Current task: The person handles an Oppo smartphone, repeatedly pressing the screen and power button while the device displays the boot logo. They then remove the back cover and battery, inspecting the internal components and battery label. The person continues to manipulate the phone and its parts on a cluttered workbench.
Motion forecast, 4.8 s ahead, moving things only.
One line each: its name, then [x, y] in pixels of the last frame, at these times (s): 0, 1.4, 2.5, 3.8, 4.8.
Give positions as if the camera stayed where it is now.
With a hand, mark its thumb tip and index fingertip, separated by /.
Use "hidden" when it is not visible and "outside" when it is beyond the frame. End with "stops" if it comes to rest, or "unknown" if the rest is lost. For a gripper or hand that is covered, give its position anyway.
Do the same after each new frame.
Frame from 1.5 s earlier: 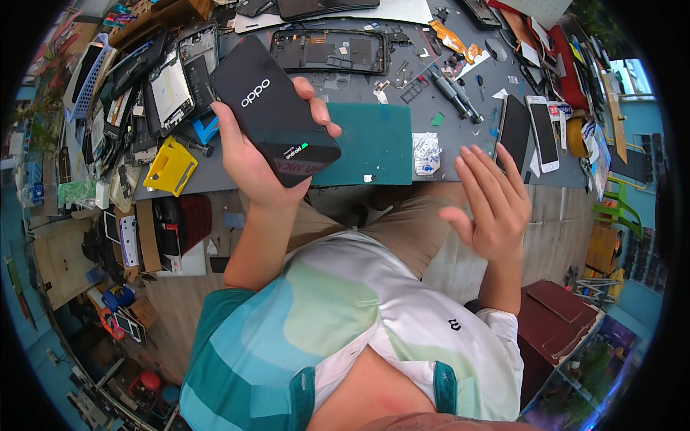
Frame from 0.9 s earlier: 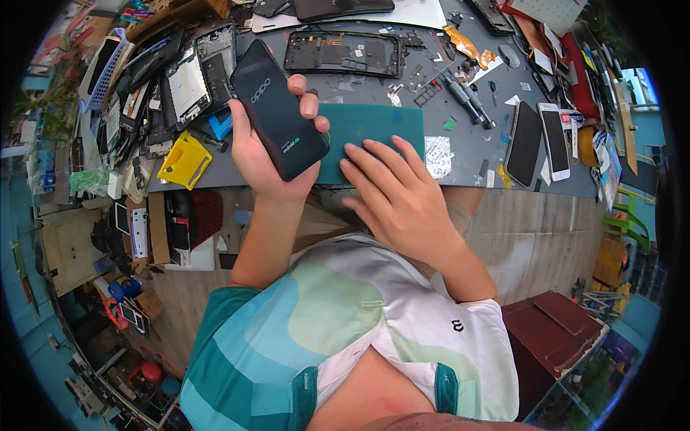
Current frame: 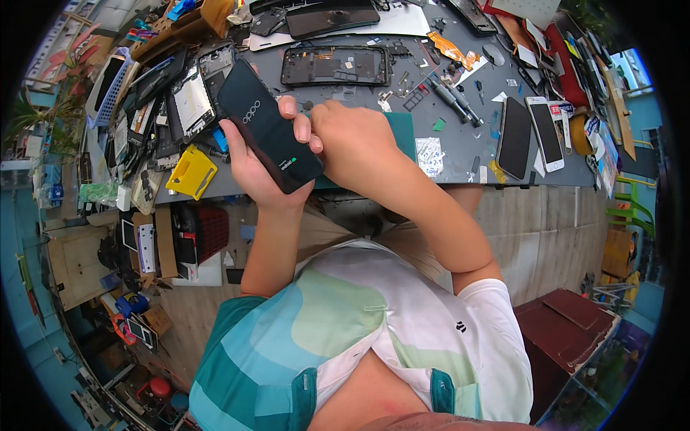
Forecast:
black Oppo smartphone: [268, 126] [303, 117] [327, 118] hidden hidden
left hand: [217, 126]/[251, 73] [243, 103]/[326, 87] [272, 91]/[354, 94] unknown
right hand: [322, 143]/[321, 129] [401, 141]/[415, 152] [402, 139]/[415, 152] [398, 144]/[413, 153] [396, 144]/[412, 154]

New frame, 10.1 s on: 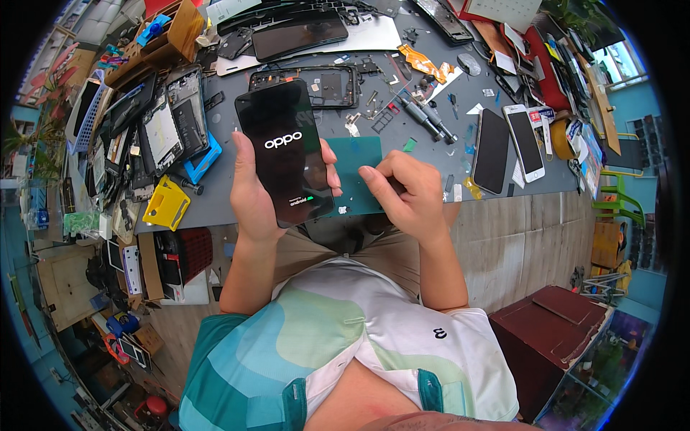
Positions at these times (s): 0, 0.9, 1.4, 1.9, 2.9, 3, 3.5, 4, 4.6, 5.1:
gray precision screwdriver: [419, 119] [419, 119] [419, 119] [419, 119] [419, 119] [419, 119] [419, 119] [418, 117] [415, 122] [436, 125]

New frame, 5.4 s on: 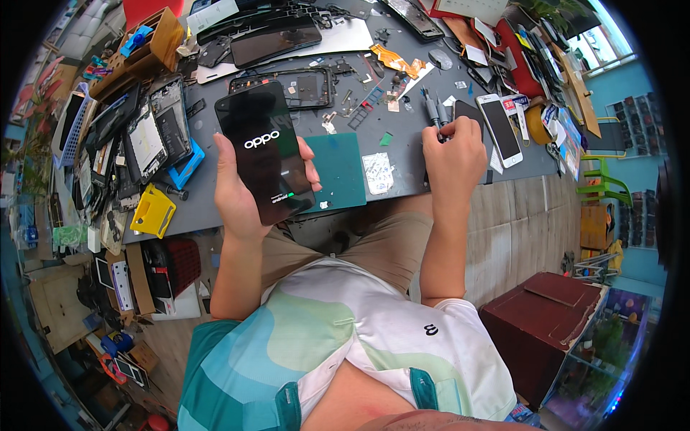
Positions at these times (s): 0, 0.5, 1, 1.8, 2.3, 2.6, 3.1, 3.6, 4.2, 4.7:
gray precision screwdriver: [432, 113] [438, 112] [430, 109] [411, 109] [411, 109] [411, 109] [411, 109] [420, 120] [427, 124] [423, 126]
gray precision screwdriver: [443, 113] [449, 114] [440, 113] [423, 120] stops
right hand: [439, 129]/[448, 135] [444, 125]/[454, 128] [431, 120]/[445, 125] [440, 103]/[445, 102] [442, 101]/[447, 98] [452, 80]/[459, 81] [416, 82]/[411, 75] [420, 100]/[417, 93] [424, 105]/[427, 100] [404, 66]/[405, 54]

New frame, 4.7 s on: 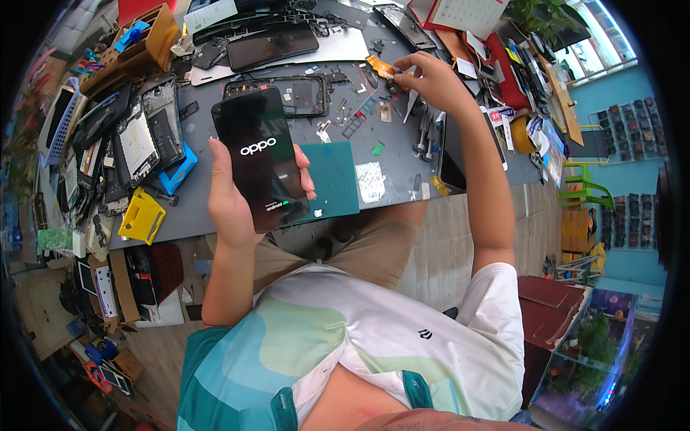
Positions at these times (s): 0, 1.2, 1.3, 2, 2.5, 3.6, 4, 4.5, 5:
black Oppo smartphone: [262, 159] [262, 164] [262, 163] [263, 160] [263, 161] [258, 160] [223, 162] stops
orange foil wrapper: [384, 69] [397, 60] stops
small black phone component: [337, 77] [337, 77] [337, 77] [336, 79] [361, 70] [363, 83] hidden hidden hidden
left hand: [205, 142]/[291, 148] [206, 143]/[292, 153] [206, 142]/[293, 152] [209, 139]/[295, 152] [208, 140]/[294, 147] [202, 144]/[289, 147] [169, 169]/[229, 124] [164, 176]/[233, 133] [168, 172]/[226, 124]
right hand: [396, 77]/[398, 65] [374, 86]/[372, 69] [371, 87]/[368, 69] [349, 83]/[351, 70] [377, 75]/[376, 68] [362, 96]/[366, 80] [310, 120]/[303, 77] [311, 116]/[305, 69] [314, 119]/[301, 71]

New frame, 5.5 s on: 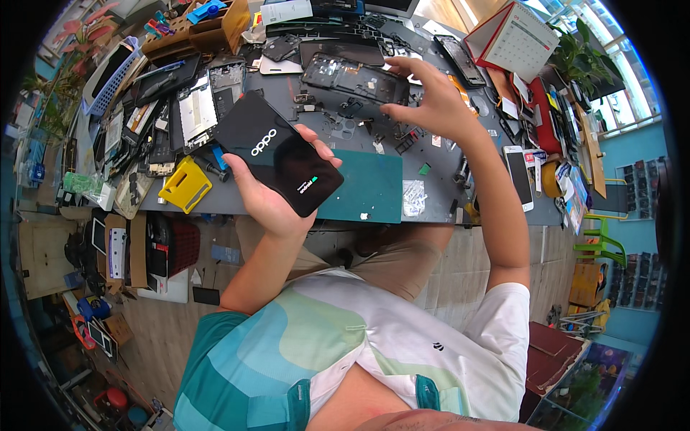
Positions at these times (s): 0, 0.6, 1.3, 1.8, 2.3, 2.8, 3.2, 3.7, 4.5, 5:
black Oppo smartphone: [277, 153] [273, 154] [273, 155] [273, 155] [275, 154] [274, 154] [274, 154] [293, 147] [321, 148] [341, 148]
black phone chassis frame: [356, 81] [376, 64] [372, 60] [350, 70] [325, 92] [315, 95] [322, 112] stops
left hand: [223, 155]/[289, 123] [213, 165]/[288, 128] [212, 165]/[292, 131] [218, 161]/[282, 123] [220, 158]/[283, 121] [221, 158]/[286, 123] [221, 158]/[285, 122] [237, 138]/[317, 124] [272, 123]/[350, 137] [301, 116]/[368, 135]
right hand: [388, 109]/[389, 60] [408, 95]/[411, 48] [408, 92]/[411, 43] [388, 99]/[387, 51] [363, 112]/[359, 68] [350, 117]/[348, 74] [403, 95]/[409, 70] outside outside/[403, 414] [368, 428]/outside

